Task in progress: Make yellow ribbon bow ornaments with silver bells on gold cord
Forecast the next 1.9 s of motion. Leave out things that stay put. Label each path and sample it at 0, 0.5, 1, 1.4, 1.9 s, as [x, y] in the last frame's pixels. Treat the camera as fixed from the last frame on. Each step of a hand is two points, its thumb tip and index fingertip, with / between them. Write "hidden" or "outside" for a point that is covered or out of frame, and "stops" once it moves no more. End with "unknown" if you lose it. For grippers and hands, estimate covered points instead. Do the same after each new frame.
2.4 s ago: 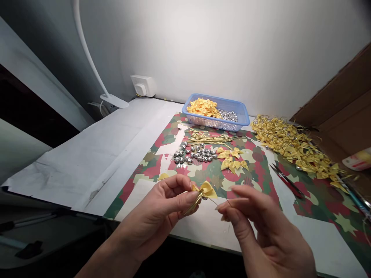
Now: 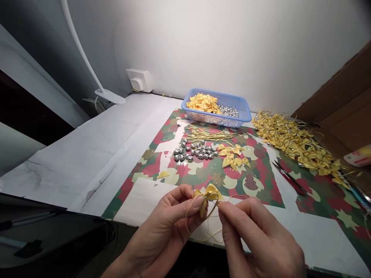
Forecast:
yellow ribbon bow with silver bell and gold cord loop: [208, 196] [208, 196] [210, 199] [210, 201] [211, 204]
left hand: [206, 198]/[193, 198] [206, 198]/[193, 199] [208, 202]/[196, 202] [209, 202]/[196, 203] [212, 204]/[198, 203]
right hand: [228, 216]/[219, 208] [229, 215]/[217, 209] [231, 207]/[217, 207] [228, 208]/[219, 213] [224, 209]/[217, 215]

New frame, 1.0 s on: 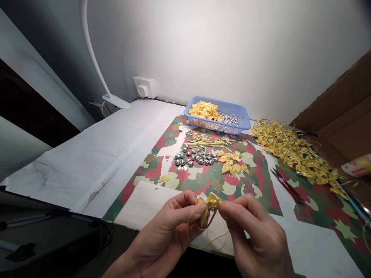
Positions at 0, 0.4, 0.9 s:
right hand: [230, 213]/[217, 212] [227, 213]/[218, 218] [224, 214]/[217, 220]

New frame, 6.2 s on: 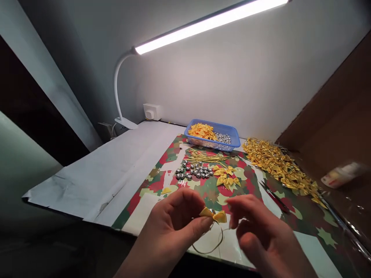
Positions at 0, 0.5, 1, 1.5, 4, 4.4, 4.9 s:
yellow ribbon bow with silver bell and gold cord loop: [213, 216] [210, 212] [212, 211] [209, 216] [201, 208] [200, 209] [203, 210]
left hand: [216, 218]/[207, 217] [213, 218]/[211, 203] [214, 213]/[214, 215] [213, 217]/[212, 223] [203, 207]/[205, 210] stops
right hand: [252, 237]/[232, 214] [219, 211]/[218, 227] [227, 213]/[223, 215] [221, 216]/[215, 221] unknown

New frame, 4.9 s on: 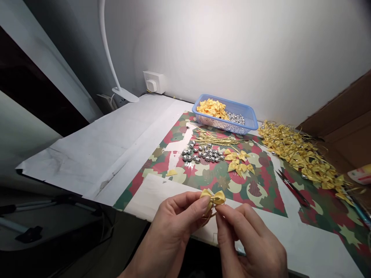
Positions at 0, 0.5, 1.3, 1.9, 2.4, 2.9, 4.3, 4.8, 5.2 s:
yellow ribbon bow with silver bell and gold cord loop: [213, 199] [214, 199] [216, 202] [216, 203] [215, 200] [215, 202] [207, 216] [210, 211] [207, 211]
left hand: [212, 198]/[216, 202] [213, 197]/[216, 200] [217, 198]/[222, 212] [221, 201]/[221, 216] [217, 198]/[221, 207] [219, 200]/[221, 209] [205, 207]/[200, 221] [205, 207]/[207, 197] [203, 211]/[204, 194]
right hand: [222, 218]/[215, 211] [222, 214]/[213, 213] [226, 214]/[215, 212] [224, 213]/[215, 214] [219, 208]/[225, 202] [230, 197]/[225, 204] unknown

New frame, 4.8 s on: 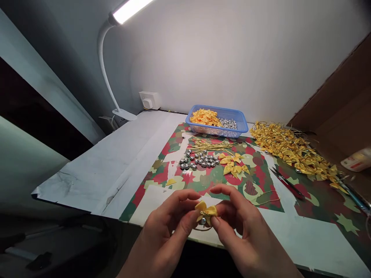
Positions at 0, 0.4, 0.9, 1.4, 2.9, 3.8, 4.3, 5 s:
yellow ribbon bow with silver bell and gold cord loop: [205, 212] [202, 213] [206, 211] [205, 206] [214, 206] [211, 210] [215, 218] [212, 221]
left hand: [200, 209]/[201, 200] [199, 213]/[199, 198] [203, 210]/[208, 213] [200, 207]/[203, 216] [207, 204]/[213, 214] [216, 230]/[232, 238] [200, 232]/[223, 230] [205, 229]/[212, 212]
right hand: [213, 221]/[206, 194] [213, 223]/[210, 203] [208, 208]/[212, 227] [211, 202]/[212, 220] [223, 215]/[221, 230] [207, 228]/[207, 234] [213, 210]/[214, 225] [209, 215]/[211, 231]

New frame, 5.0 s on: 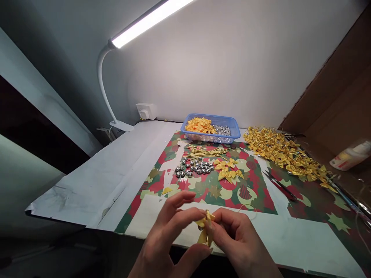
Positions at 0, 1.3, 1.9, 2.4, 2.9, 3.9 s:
yellow ribbon bow with silver bell and gold cord loop: [206, 228] [194, 233] [196, 227] [193, 236] [194, 235] [196, 235]
left hand: [200, 235]/[204, 218] [188, 234]/[196, 252] [195, 229]/[198, 258] [192, 228]/[187, 251] [194, 232]/[192, 256] [194, 229]/[194, 246]
right hand: [203, 221]/[207, 238] [213, 221]/[209, 220] [189, 260]/[191, 277] [218, 234]/[203, 219] unknown

